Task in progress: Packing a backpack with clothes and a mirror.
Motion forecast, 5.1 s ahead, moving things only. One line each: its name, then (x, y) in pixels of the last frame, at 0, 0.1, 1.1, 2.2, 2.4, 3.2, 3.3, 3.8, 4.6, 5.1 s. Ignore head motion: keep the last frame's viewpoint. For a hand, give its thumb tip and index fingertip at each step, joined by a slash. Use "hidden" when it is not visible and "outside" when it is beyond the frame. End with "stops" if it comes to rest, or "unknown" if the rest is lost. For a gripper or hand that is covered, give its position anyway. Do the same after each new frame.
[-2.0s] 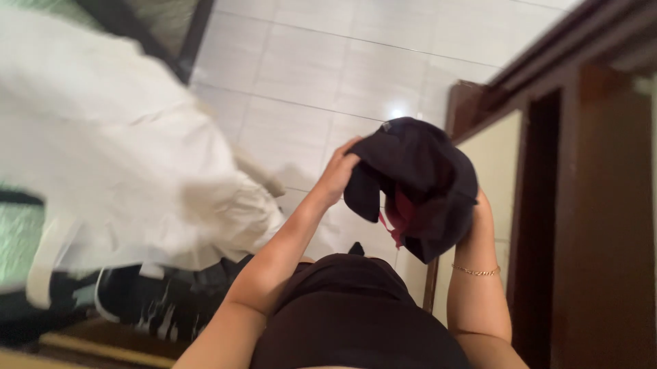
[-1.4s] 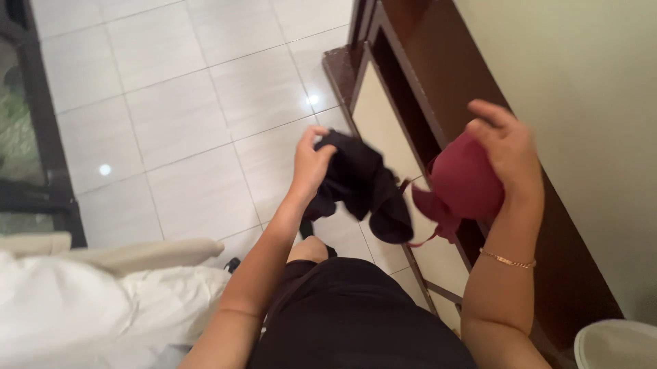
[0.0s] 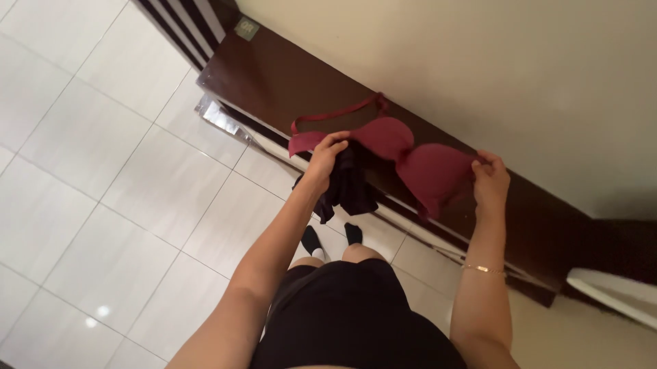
dark short-sleeved top: (344, 184) (346, 184) (189, 331) (105, 343) (99, 353) (138, 340) (149, 353) (119, 364) (109, 324) (74, 333)
red bra: (402, 156) (409, 158) (331, 238) (331, 238) hidden hidden hidden hidden hidden hidden
left hand: (343, 143)/(347, 137) (330, 144)/(334, 137) (158, 326)/(137, 330) (105, 343)/(84, 360) (105, 332)/(93, 332) outside outside outside (176, 331)/(164, 330) (125, 319)/(122, 319)
right hand: (473, 165)/(477, 155) (470, 157)/(479, 145) (147, 316)/(157, 318) (90, 340)/(86, 353) (83, 345)/(82, 360) (124, 357)/(129, 364) (132, 347)/(136, 351) outside outside (3, 337)/outside

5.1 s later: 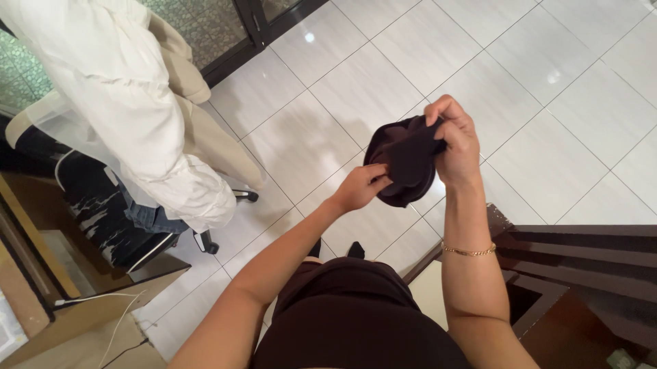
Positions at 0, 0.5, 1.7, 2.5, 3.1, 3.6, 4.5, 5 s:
dark short-sleeved top: (404, 160) (365, 170) (327, 150) (339, 184) (323, 162) (343, 197) (352, 172) (357, 167)
left hand: (389, 180)/(388, 174) (352, 131)/(352, 139) (258, 113)/(266, 118) (332, 154)/(335, 143) (304, 130)/(309, 113) (348, 180)/(358, 156) (368, 176)/(377, 169) (323, 148)/(326, 138)
right hand: (439, 136)/(437, 123) (416, 138)/(423, 121) (384, 136)/(382, 131) (354, 182)/(354, 162) (332, 180)/(329, 170) (352, 169)/(344, 169) (348, 177)/(341, 181) (421, 145)/(419, 134)

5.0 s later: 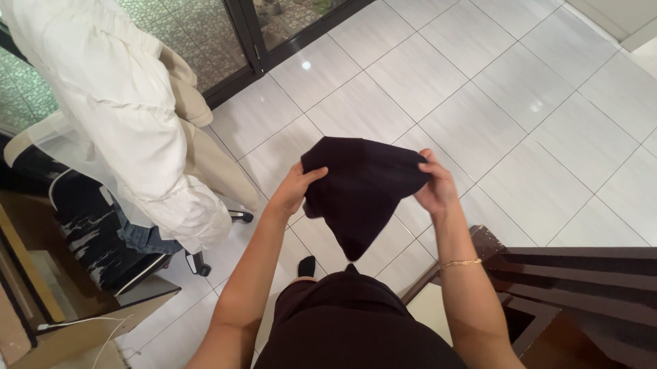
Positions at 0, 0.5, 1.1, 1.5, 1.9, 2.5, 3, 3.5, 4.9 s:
dark short-sleeved top: (359, 187) (362, 175) (346, 192) (324, 195) (337, 192) (352, 183) (345, 190) (343, 176) (356, 177)
left hand: (326, 169)/(329, 160) (338, 184)/(344, 170) (314, 183)/(320, 181) (328, 185)/(333, 183) (310, 174)/(315, 172) (337, 182)/(323, 146) (352, 154)/(353, 158) (324, 132)/(324, 137) (288, 206)/(295, 203)
right hand: (420, 166)/(417, 155) (424, 153)/(416, 134) (440, 154)/(439, 136) (358, 200)/(357, 170) (379, 180)/(380, 179) (369, 169)/(363, 162) (361, 208)/(355, 196) (412, 194)/(412, 190) (430, 222)/(425, 222)

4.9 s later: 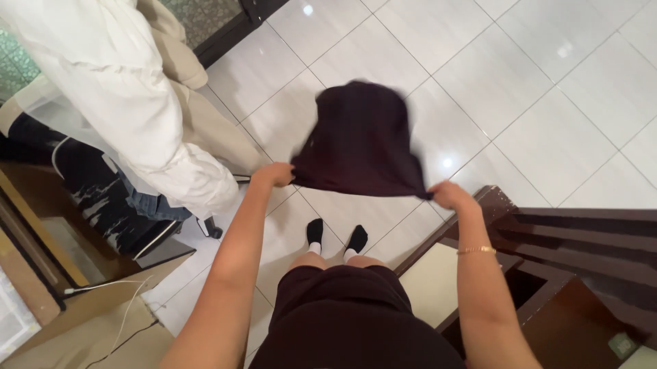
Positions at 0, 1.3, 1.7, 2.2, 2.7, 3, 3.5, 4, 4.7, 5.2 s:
dark short-sleeved top: (359, 144) (359, 152) (345, 178) (357, 168) (375, 148) (375, 148) (382, 151) (382, 161) stops
left hand: (288, 175)/(295, 171) (302, 145)/(306, 138) (318, 145)/(317, 138) (331, 136)/(334, 129) (345, 176)/(348, 162) (339, 194)/(345, 182) (340, 187)/(345, 185) (344, 171)/(344, 170) (335, 189)/(332, 185) (337, 186)/(333, 185)
right hand: (437, 191)/(432, 191) (427, 186)/(420, 182) (411, 196)/(408, 193) (411, 173)/(409, 170) (401, 176)/(401, 164) (400, 202)/(402, 193) (414, 200)/(413, 197) (423, 200)/(421, 200) (427, 193)/(430, 185) (383, 185)/(378, 176)

